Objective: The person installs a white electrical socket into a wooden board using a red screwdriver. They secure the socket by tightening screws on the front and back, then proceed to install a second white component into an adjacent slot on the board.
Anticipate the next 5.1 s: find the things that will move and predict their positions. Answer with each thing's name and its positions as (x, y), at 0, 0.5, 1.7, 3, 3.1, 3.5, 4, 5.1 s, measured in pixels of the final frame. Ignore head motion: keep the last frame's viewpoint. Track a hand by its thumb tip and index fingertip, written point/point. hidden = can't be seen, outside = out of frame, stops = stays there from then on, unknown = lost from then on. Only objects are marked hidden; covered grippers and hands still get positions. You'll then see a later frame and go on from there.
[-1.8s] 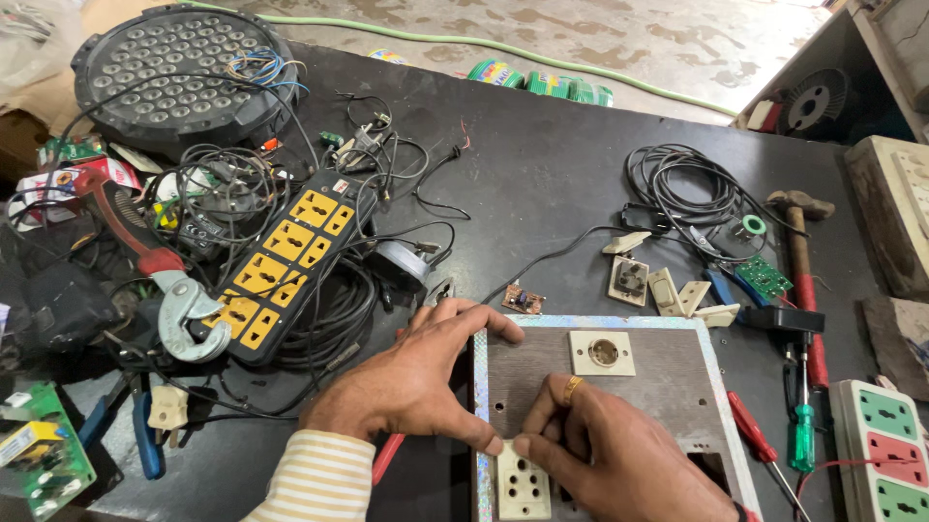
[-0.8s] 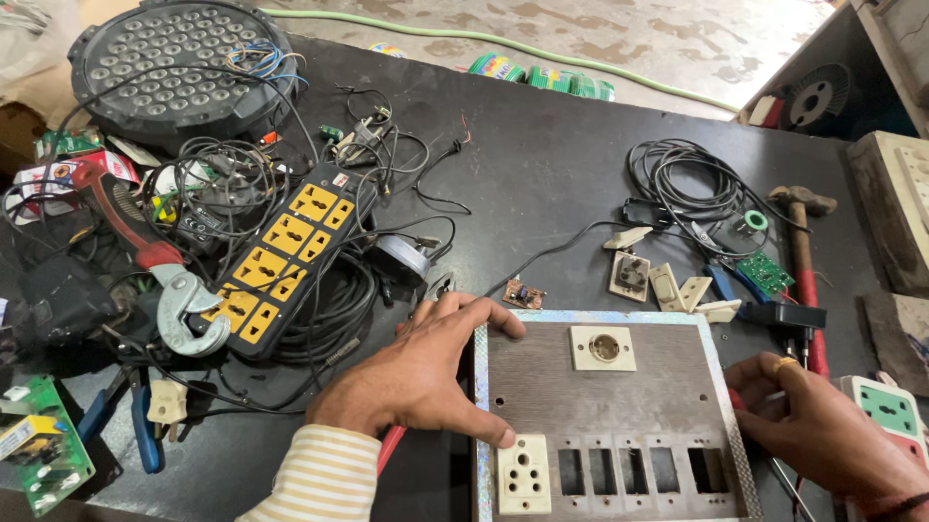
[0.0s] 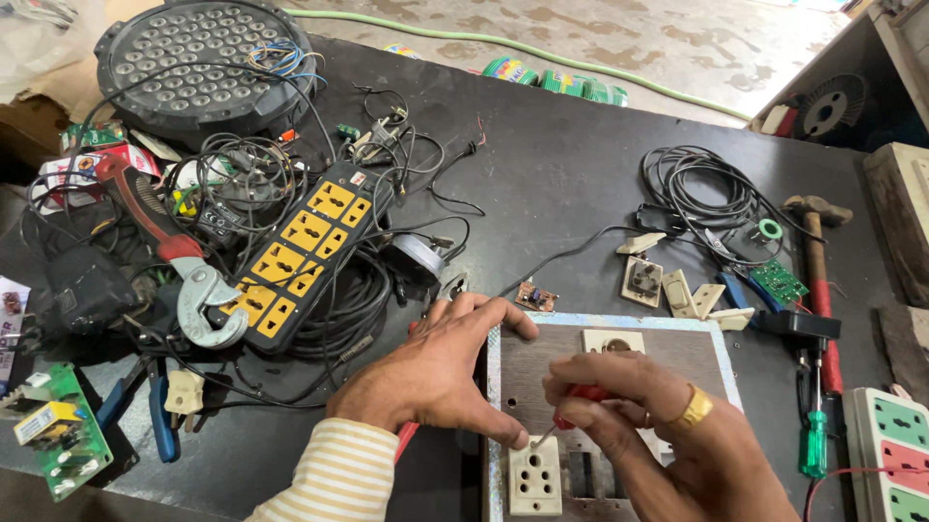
red-handled screwdriver: (568, 410) (562, 413) hidden hidden hidden (801, 348) (795, 393) (784, 416)
right hand: (583, 415)/(564, 373) (578, 418)/(552, 370) (551, 451)/(530, 383) (541, 436)/(535, 369) (528, 443)/(529, 380) (839, 315)/(847, 277) (750, 370)/(761, 357) (573, 499)/(576, 490)

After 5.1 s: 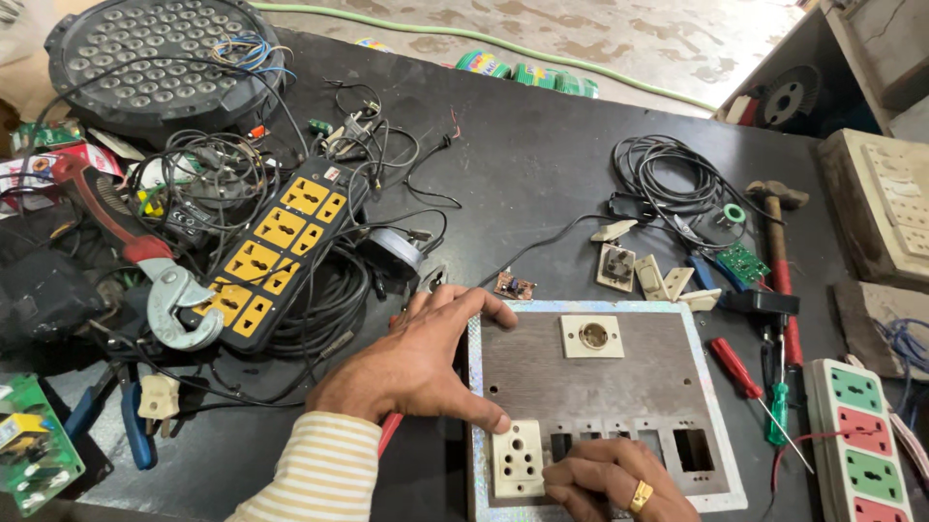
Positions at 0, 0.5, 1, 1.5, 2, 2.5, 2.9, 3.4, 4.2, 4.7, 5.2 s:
red-handled screwdriver: (750, 389) (750, 389) (750, 389) (750, 389) (750, 389) (750, 389) (750, 389) (742, 370) (594, 482) (580, 483) (563, 490)
right hand: (557, 485)/(559, 476) (535, 495)/(533, 481) (523, 486)/(537, 487) (524, 514)/(533, 483) (499, 520)/(524, 486) (529, 513)/(527, 498) (524, 509)/(523, 489) (734, 376)/(750, 351) (641, 500)/(636, 449) (617, 470)/(596, 439) (599, 509)/(593, 467)

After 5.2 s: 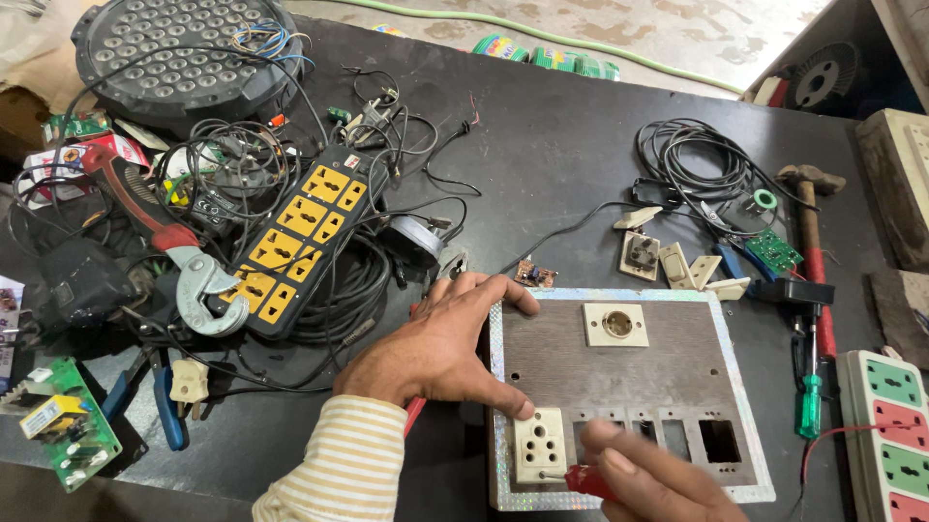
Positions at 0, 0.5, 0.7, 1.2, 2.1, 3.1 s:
red-handled screwdriver: (584, 479) (599, 488) (607, 493) (622, 490) hidden hidden
wooden switchboard with shiny border: (623, 393) (623, 393) (623, 393) (623, 393) (623, 393) (664, 336)
left hand: (517, 426)/(528, 314) (516, 424)/(528, 314) (518, 422)/(529, 313) (516, 418)/(524, 313) (540, 379)/(538, 302) (574, 450)/(542, 294)
right hand: (618, 498)/(612, 456) (562, 477)/(573, 461) (578, 503)/(580, 465) (593, 498)/(594, 471) (548, 477)/(527, 437) (585, 426)/(576, 376)

